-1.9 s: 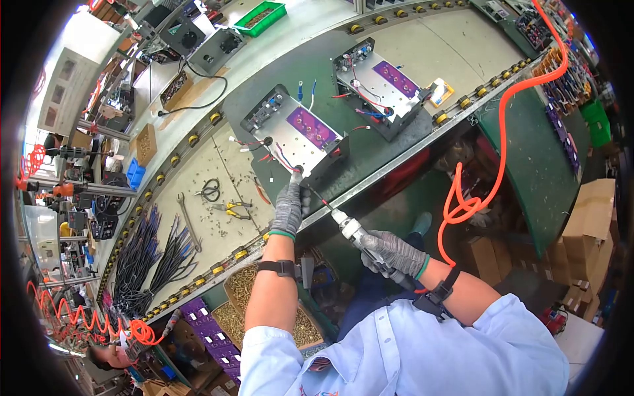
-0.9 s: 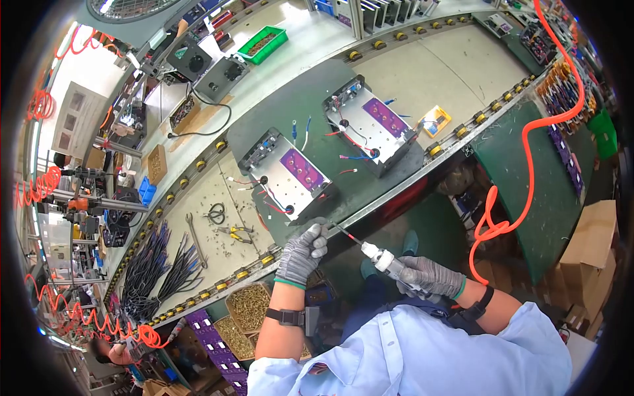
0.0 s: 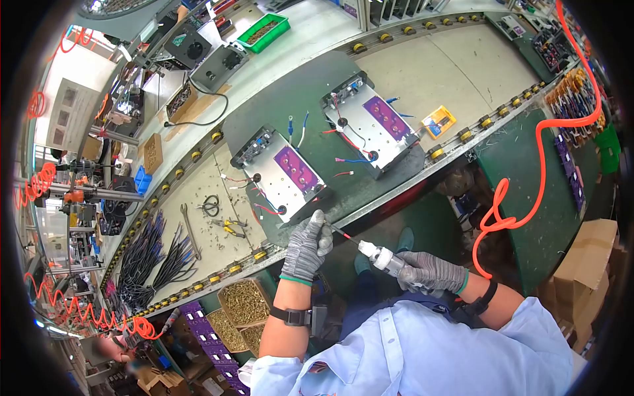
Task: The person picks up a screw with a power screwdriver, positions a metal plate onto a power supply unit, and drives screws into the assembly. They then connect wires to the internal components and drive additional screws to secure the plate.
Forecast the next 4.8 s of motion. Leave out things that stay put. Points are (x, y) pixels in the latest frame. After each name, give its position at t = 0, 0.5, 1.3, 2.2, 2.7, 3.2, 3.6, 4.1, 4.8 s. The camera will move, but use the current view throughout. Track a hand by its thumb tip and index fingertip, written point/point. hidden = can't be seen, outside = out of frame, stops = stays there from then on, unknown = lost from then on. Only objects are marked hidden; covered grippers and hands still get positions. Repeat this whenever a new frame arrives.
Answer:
pneumatic screwdriver with orange hose: (398, 267) (394, 254) (381, 252) (433, 258) (412, 252) (411, 249) (420, 285) (396, 292) (365, 184)
left hand: (317, 211)/(327, 220) (328, 206)/(323, 211) (317, 203)/(315, 182) (354, 267)/(353, 279) (374, 307)/(370, 310) (372, 303)/(371, 304) (345, 286)/(353, 285) (273, 340)/(274, 333) (224, 357)/(227, 357)
right hand: (404, 277)/(391, 270) (400, 256)/(387, 260) (377, 247)/(372, 256) (436, 269)/(435, 260) (410, 255)/(411, 254) (415, 253)/(412, 249) (437, 291)/(425, 275) (415, 306)/(405, 282) (362, 191)/(363, 178)

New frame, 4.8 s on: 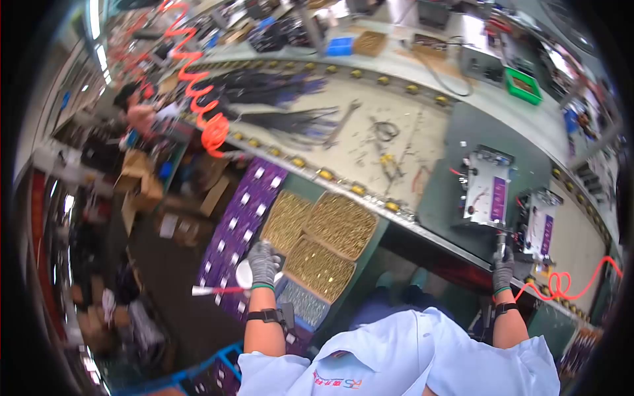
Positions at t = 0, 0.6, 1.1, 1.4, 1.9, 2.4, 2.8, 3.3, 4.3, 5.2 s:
pneumatic screwdriver with orange hose: (501, 251) (502, 251) (503, 247) (508, 251) (527, 256) (527, 251) (593, 209) (575, 188) (585, 192) (591, 188)
left hand: (266, 241)/(267, 243) (322, 303)/(308, 293) (303, 297)/(299, 297) (300, 280)/(302, 283) (426, 234)/(426, 244) (452, 227)/(462, 236) (489, 222)/(494, 218) (485, 197)/(487, 209) (500, 190)/(501, 208) (518, 193)/(512, 208)
right hand: (496, 253)/(502, 247) (492, 265)/(504, 249) (510, 276)/(507, 271) (513, 282)/(513, 276) (540, 253)/(542, 250) (517, 257)/(524, 240) (586, 209)/(586, 188) (567, 195)/(565, 174) (572, 198)/(575, 178) (580, 190)/(583, 176)

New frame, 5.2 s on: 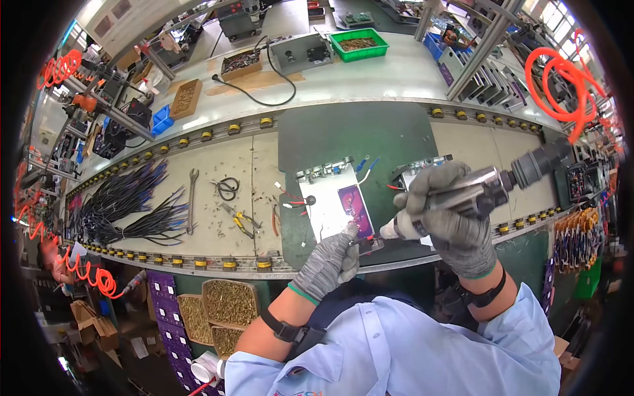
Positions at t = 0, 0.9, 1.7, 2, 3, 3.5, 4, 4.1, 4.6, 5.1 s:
pneumatic screwdriver with orange hose: (461, 199) (356, 186) (329, 191) (332, 193) (362, 193) (371, 180) (361, 179) (356, 179) (341, 199) (343, 198)
left hand: (352, 223)/(353, 243) (331, 270)/(317, 253) (292, 223)/(308, 235) (288, 222)/(298, 233) (291, 218)/(307, 228) (284, 225)/(294, 233) (331, 262)/(320, 270) (331, 261)/(320, 267) (327, 259)/(316, 264) (293, 266)/(299, 260)
right hand: (427, 221)/(437, 182) (328, 197)/(331, 175) (305, 207)/(311, 171) (312, 212)/(322, 170) (344, 205)/(350, 163) (359, 179)/(365, 147) (335, 187)/(339, 164) (329, 188)/(333, 165) (311, 215)/(309, 196) (314, 217)/(311, 193)

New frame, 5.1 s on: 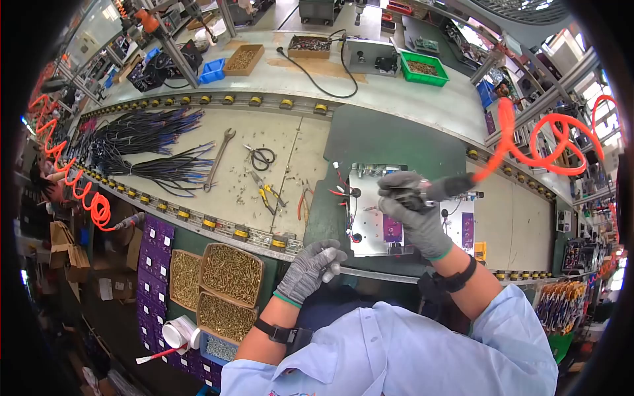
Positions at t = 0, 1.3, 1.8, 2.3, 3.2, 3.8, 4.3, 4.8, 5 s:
pneumatic screwdriver with orange hose: (421, 195) (459, 230) (412, 226) (423, 231) (555, 283) (540, 255) (511, 223) (503, 230) (506, 228)
left hand: (331, 250)/(337, 246) (350, 250)/(358, 262) (347, 269)/(350, 272) (368, 268)/(370, 271) (465, 258)/(468, 274) (458, 265)/(448, 282) (458, 269)/(443, 272) (428, 271)/(429, 269) (436, 269)/(438, 268)
right hand: (389, 204)/(392, 182) (428, 240)/(429, 217) (378, 238)/(381, 223) (391, 246)/(395, 223) (540, 291)/(548, 273) (523, 256)/(528, 241) (492, 228)/(499, 210) (483, 233)/(488, 218) (489, 233)/(495, 216)

